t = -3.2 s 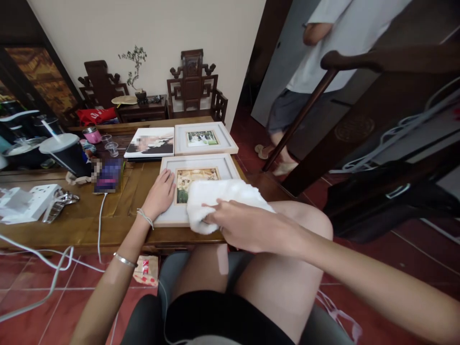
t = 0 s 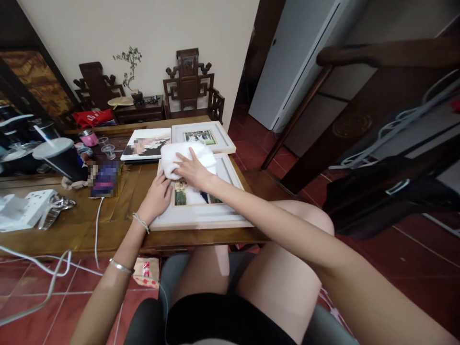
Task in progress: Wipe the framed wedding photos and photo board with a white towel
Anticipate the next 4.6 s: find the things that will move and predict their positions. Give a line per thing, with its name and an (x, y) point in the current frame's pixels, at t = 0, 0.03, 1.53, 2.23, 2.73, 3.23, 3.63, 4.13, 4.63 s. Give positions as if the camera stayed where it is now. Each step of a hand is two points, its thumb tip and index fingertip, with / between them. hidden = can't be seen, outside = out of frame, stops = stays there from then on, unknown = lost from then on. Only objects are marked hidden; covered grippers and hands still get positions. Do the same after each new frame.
white towel: (188, 159) (187, 160) (248, 191) (227, 175) (227, 182) (227, 185) (219, 185) (213, 186) (206, 170)
right hand: (185, 171)/(175, 172) (185, 172)/(175, 173) (246, 210)/(227, 210) (221, 191)/(207, 188) (229, 204)/(206, 194) (222, 204)/(209, 204) (216, 206)/(196, 198) (212, 203)/(192, 203) (203, 190)/(184, 185)

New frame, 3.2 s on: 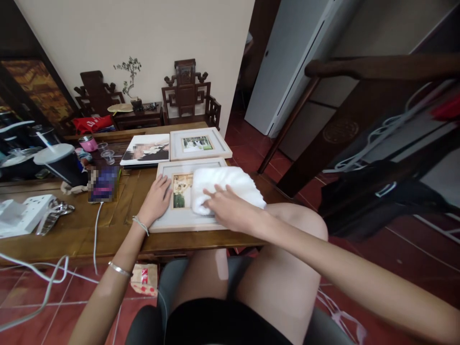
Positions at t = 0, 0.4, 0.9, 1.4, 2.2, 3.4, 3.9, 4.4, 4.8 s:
white towel: (224, 189) (217, 189) (211, 190) (203, 175) (228, 197) (186, 163) (229, 167) (230, 168) (239, 190)
right hand: (220, 207)/(207, 208) (214, 210)/(195, 202) (210, 207)/(191, 207) (201, 194)/(183, 190) (228, 217)/(207, 222) (184, 177)/(177, 178) (231, 181)/(216, 184) (227, 183)/(214, 181) (238, 209)/(220, 206)

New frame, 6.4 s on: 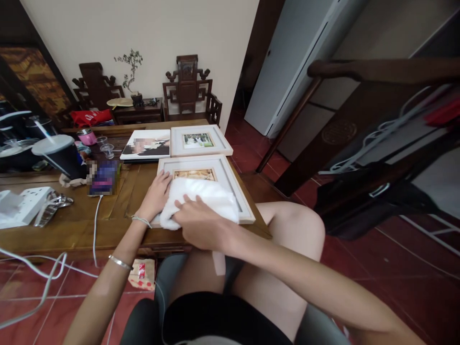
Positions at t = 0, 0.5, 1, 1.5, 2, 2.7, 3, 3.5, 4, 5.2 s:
white towel: (199, 201) (224, 199) (250, 195) (194, 148) (227, 154) (236, 166) (247, 186) (225, 145) (222, 201) (203, 172)
right hand: (189, 225)/(180, 225) (212, 221)/(202, 224) (258, 221)/(240, 225) (194, 170)/(182, 169) (224, 165)/(213, 167) (234, 181)/(220, 180) (242, 203)/(227, 205) (229, 171)/(210, 166) (231, 220)/(210, 222) (196, 191)/(180, 186)

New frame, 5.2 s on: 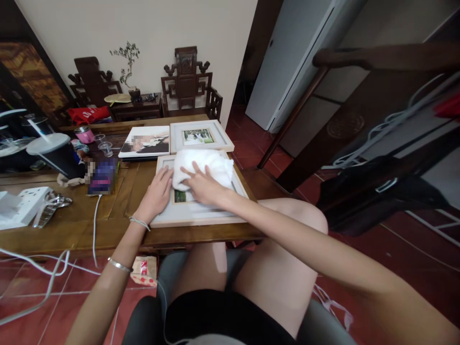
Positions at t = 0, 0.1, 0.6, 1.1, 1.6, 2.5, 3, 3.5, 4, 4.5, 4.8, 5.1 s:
white towel: (203, 170) (199, 160) (220, 194) (219, 195) (229, 157) (198, 150) (190, 155) (241, 169) (237, 171) (202, 199) (208, 164) (192, 169)
left hand: (172, 180)/(174, 170) (172, 179)/(174, 167) (174, 182)/(174, 175) (170, 184)/(174, 175) (171, 182)/(173, 172) (173, 183)/(174, 176) (172, 184)/(175, 175) (172, 184)/(174, 176) (172, 184)/(174, 176) (170, 182)/(173, 175) (172, 181)/(174, 175) (166, 173)/(166, 159)
right hand: (196, 190)/(179, 184) (190, 180)/(177, 176) (221, 216)/(200, 221) (217, 220)/(199, 221) (220, 172)/(208, 167) (210, 166)/(190, 168) (187, 173)/(181, 172) (242, 187)/(229, 191) (231, 191)/(220, 189) (197, 224)/(184, 225) (197, 183)/(185, 177) (178, 189)/(165, 182)

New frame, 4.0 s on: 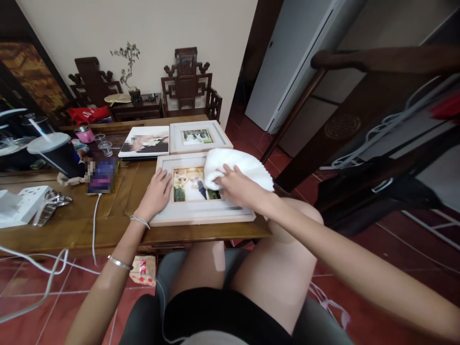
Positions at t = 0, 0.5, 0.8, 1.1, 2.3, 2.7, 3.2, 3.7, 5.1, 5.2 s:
white towel: (236, 171) (201, 198) (206, 164) (191, 168) (253, 193) (220, 149) (226, 206) (211, 153) (212, 210) (209, 200)
left hand: (171, 183)/(173, 176) (169, 181)/(172, 174) (171, 180)/(173, 174) (165, 172)/(165, 158) (172, 185)/(173, 176) stops
right hand: (229, 190)/(218, 188) (195, 222)/(183, 223) (195, 182)/(185, 176) (177, 188)/(165, 181) (245, 217)/(227, 219) (217, 165)/(204, 160) (231, 230)/(217, 237) (209, 169)/(194, 164) (221, 234)/(197, 236) (216, 224)/(191, 221)

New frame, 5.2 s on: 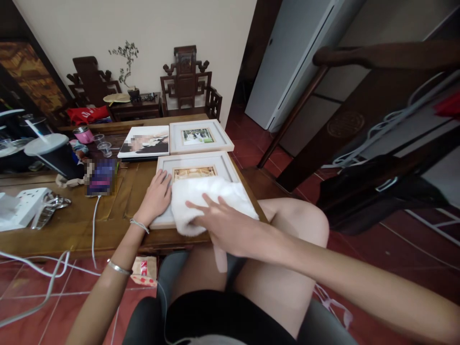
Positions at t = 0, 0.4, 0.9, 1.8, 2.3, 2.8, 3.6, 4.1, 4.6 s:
white towel: (211, 202) (199, 152) (204, 211) (230, 193) (226, 201) (238, 168) (233, 153) (244, 181) (252, 205)
right hand: (217, 227)/(192, 224) (194, 173)/(180, 168) (227, 228)/(197, 240) (235, 218)/(209, 222) (228, 232)/(204, 227) (241, 186)/(220, 181) (227, 168)/(215, 170) (249, 199)/(225, 197) (263, 231)/(229, 229)

